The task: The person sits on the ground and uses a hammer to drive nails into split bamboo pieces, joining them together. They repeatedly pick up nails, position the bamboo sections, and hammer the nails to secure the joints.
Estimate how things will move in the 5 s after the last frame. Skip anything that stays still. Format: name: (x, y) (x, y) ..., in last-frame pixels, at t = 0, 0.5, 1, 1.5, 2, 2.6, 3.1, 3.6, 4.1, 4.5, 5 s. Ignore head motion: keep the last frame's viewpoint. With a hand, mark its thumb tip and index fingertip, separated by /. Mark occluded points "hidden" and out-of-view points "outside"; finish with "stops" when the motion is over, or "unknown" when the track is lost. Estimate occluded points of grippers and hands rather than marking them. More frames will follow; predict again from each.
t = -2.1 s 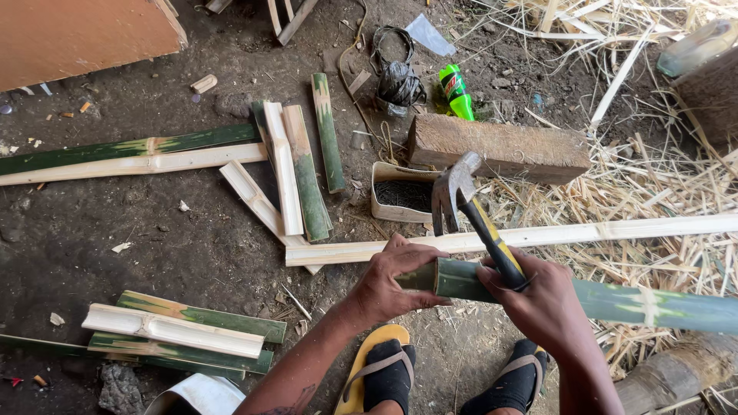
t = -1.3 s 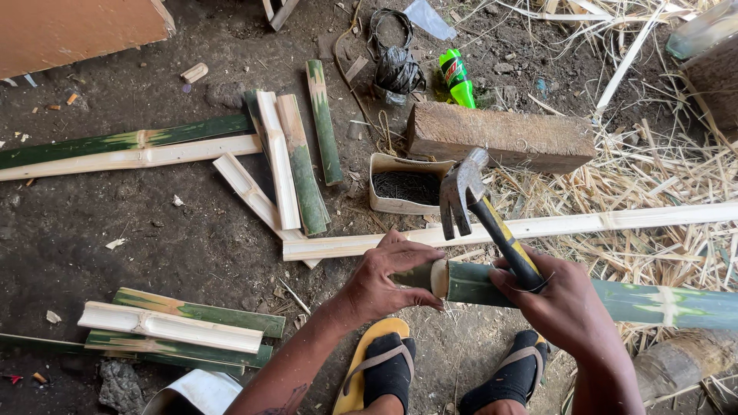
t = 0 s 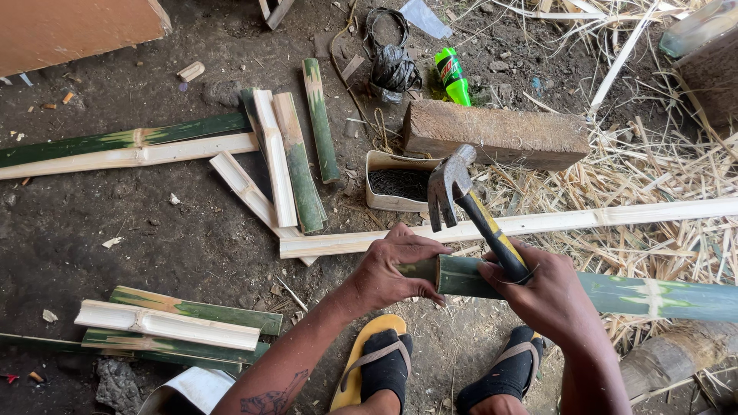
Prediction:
claw hammer with black and yellow handle: (476, 210) (471, 209) (470, 202) (471, 210) (478, 210) (481, 211) (474, 209) (479, 212) (487, 222) (540, 308) (589, 321)
long green bamboo slat: (600, 293) (602, 291) (618, 298) (645, 316) (655, 323) (648, 319) (640, 320) (649, 325) (664, 339) (652, 322) (659, 327)
small nail: hidden hidden hidden hidden (411, 219) (426, 241) (442, 263) (460, 266) (455, 258) stops
left hand: (439, 306)/(452, 256) (440, 302)/(447, 252) (387, 257)/(415, 228) (416, 216)/(414, 177) (406, 227)/(411, 191) (422, 212)/(427, 224) (445, 256)/(445, 243) (459, 268)/(454, 250) (452, 263)/(450, 257) (453, 260)/(450, 248) (451, 262)/(448, 251)
right hand: (479, 266)/(489, 265) (478, 266)/(489, 265) (479, 266)/(488, 264) (471, 270)/(484, 263) (480, 270)/(490, 266) (480, 268)/(493, 264) (477, 274)/(490, 267) (479, 274)/(490, 264) (478, 278)/(501, 260) (556, 395)/(553, 379) (584, 412)/(576, 374)

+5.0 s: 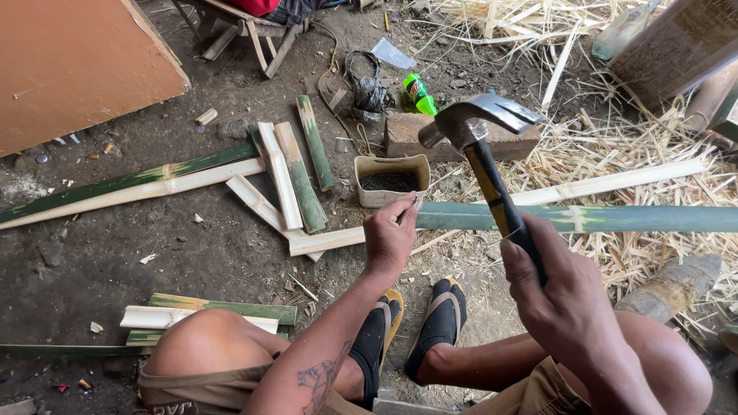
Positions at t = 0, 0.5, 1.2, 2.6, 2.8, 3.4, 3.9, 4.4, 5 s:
claw hammer with black and yellow handle: (494, 190) (475, 202) (486, 197) (481, 226) (484, 214) (493, 186) (460, 202) (459, 208) (558, 159)
long green bamboo slat: (573, 218) (572, 219) (569, 219) (570, 214) (572, 216) (568, 217) (572, 216) (569, 217) (547, 215)
left hand: (418, 204)/(415, 199) (416, 204)/(412, 197) (415, 202)/(412, 196) (429, 201)/(418, 208) (436, 206)/(421, 208) stops
right hand: (500, 249)/(498, 236) (488, 249)/(486, 225) (492, 250)/(486, 220) (482, 273)/(482, 263) (506, 275)/(513, 222) (487, 242)/(493, 187) (483, 258)/(475, 214) (488, 251)/(478, 204) (559, 239)/(571, 174)

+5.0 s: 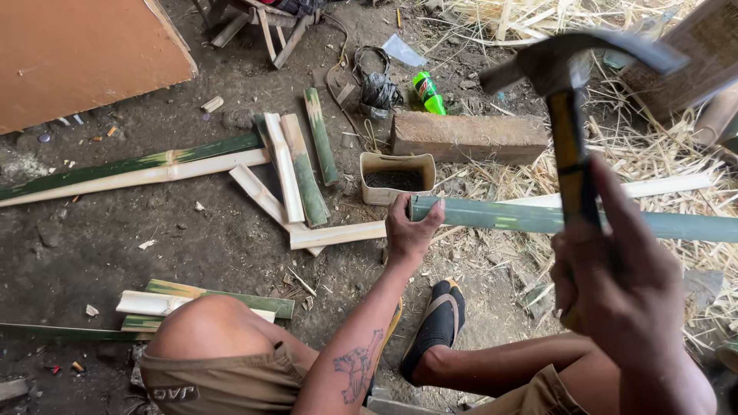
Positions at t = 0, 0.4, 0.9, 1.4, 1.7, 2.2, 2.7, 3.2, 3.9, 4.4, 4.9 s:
claw hammer with black and yellow handle: (573, 161) (467, 193) (485, 176) (514, 155) (464, 206) (478, 180) (500, 165) (453, 219) (455, 209) (451, 142) (480, 139)
long green bamboo slat: (553, 219) (577, 220) (586, 220) (621, 226) (571, 223) (573, 221) (576, 222) (576, 220) (577, 217) (575, 212) (554, 193)
left hand: (444, 208)/(425, 208) (441, 212)/(426, 205) (442, 208)/(423, 207) (442, 211)/(420, 203) (438, 208)/(419, 205) (438, 210)/(421, 206) (440, 210)/(420, 207) (442, 212)/(420, 209) (442, 208)/(421, 207) (394, 184)/(414, 199) (395, 197)/(390, 189)
right hand: (571, 242)/(586, 177) (490, 227)/(478, 184) (520, 238)/(510, 189) (534, 220)/(527, 162) (494, 244)/(483, 199) (504, 245)/(498, 196) (506, 238)/(507, 188) (481, 251)/(475, 204) (478, 252)/(474, 209) (438, 170)/(448, 177) (460, 168)/(462, 176)

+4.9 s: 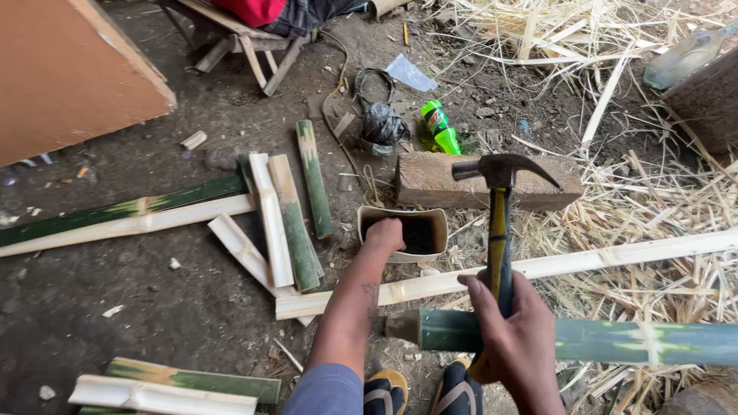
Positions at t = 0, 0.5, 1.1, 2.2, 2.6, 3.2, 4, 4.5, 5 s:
claw hammer with black and yellow handle: (499, 242) (496, 232) (488, 227) (475, 362) (519, 405) outside (494, 401) (493, 372) outside
long green bamboo slat: (600, 340) (600, 339) (632, 350) (647, 355) (640, 357) (640, 361) (642, 368) (642, 357) (633, 350)
short split bamboo piece: (401, 326) (401, 326) (401, 326) (401, 326) (401, 326) hidden hidden (400, 299) (396, 317)
small nail: hidden hidden (419, 279) (427, 300) (426, 304) (427, 309) (424, 312) stops
left hand: (400, 246)/(395, 235) (398, 213)/(397, 215) (423, 286)/(419, 272) (428, 310)/(431, 299) (429, 308)/(430, 296) (428, 316)/(429, 304) (427, 315)/(427, 304) (432, 329)/(426, 295) (433, 330)/(414, 268)
right hand: (472, 282)/(475, 283) (468, 275)/(469, 276) (459, 271)/(468, 279) outside outside outside outside outside outside

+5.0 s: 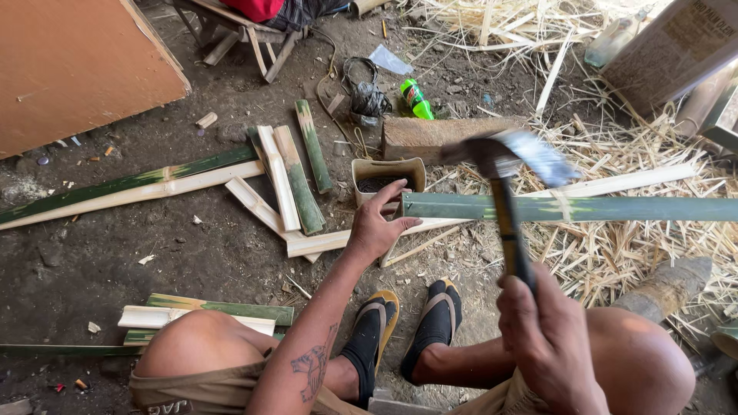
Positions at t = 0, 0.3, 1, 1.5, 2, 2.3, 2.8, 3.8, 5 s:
claw hammer with black and yellow handle: (509, 225) (461, 230) (496, 226) (452, 234) (457, 230) (493, 225) (452, 233) (447, 161) (343, 176)
long green bamboo slat: (564, 207) (573, 209) (568, 208) (566, 211) (565, 206) (569, 210) (565, 206) (556, 218) (486, 220)
short split bamboo piece: (392, 236) (392, 242) (392, 245) (391, 246) (387, 243) (390, 245) (389, 246) (385, 251) (386, 251)
left hand: (422, 223)/(404, 180) (422, 222)/(407, 181) (423, 224)/(407, 183) (422, 225)/(408, 185) (420, 220)/(408, 182) (421, 223)/(407, 183) (420, 222)/(407, 183) (414, 214)/(409, 193) (238, 380)/(232, 386)
right hand: (513, 285)/(500, 294) (478, 272)/(486, 287) (493, 277)/(489, 286) (467, 279)/(477, 290) (474, 275)/(482, 285) (485, 266)/(483, 274) (464, 280)/(473, 294) (434, 219)/(448, 222) (360, 213)/(375, 211)

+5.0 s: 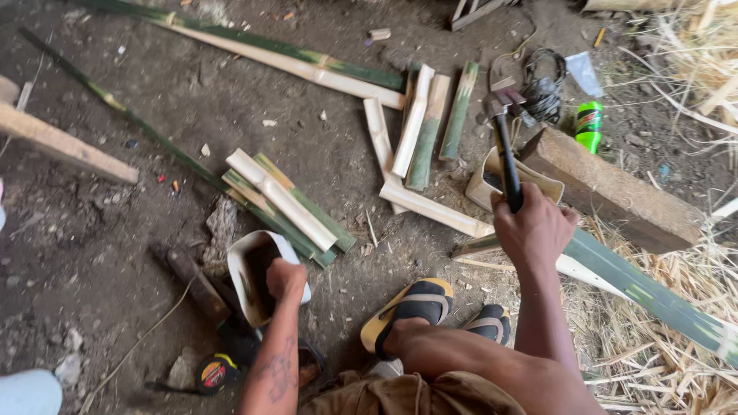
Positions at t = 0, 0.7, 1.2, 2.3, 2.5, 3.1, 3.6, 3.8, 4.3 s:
claw hammer with black and yellow handle: (507, 156) (531, 142) (547, 140) (559, 142) (563, 139) (612, 150) (623, 144) (614, 162) (610, 156)
long green bamboo slat: (634, 285) (647, 279) (670, 262) (689, 246) (691, 243) (684, 234) (663, 218) (653, 243) (661, 234)
white plastic nail container with string: (263, 277) (387, 187) (453, 121) (451, 107) (503, 95) (508, 118) stops
left hand: (298, 264)/(289, 265) (417, 204)/(415, 200) (456, 147)/(454, 150) (423, 119)/(415, 115) (470, 117)/(449, 105) (492, 127)/(491, 128) (489, 129)/(490, 132) (486, 137)/(487, 135) (488, 135)/(489, 135)
right hand: (500, 198)/(513, 205) (511, 184)/(523, 191) (522, 184)/(532, 190) (534, 179)/(546, 177) (536, 179)/(550, 174) (567, 183)/(570, 182) (574, 179)/(579, 176) (567, 203)/(570, 198) (567, 187)/(570, 189)

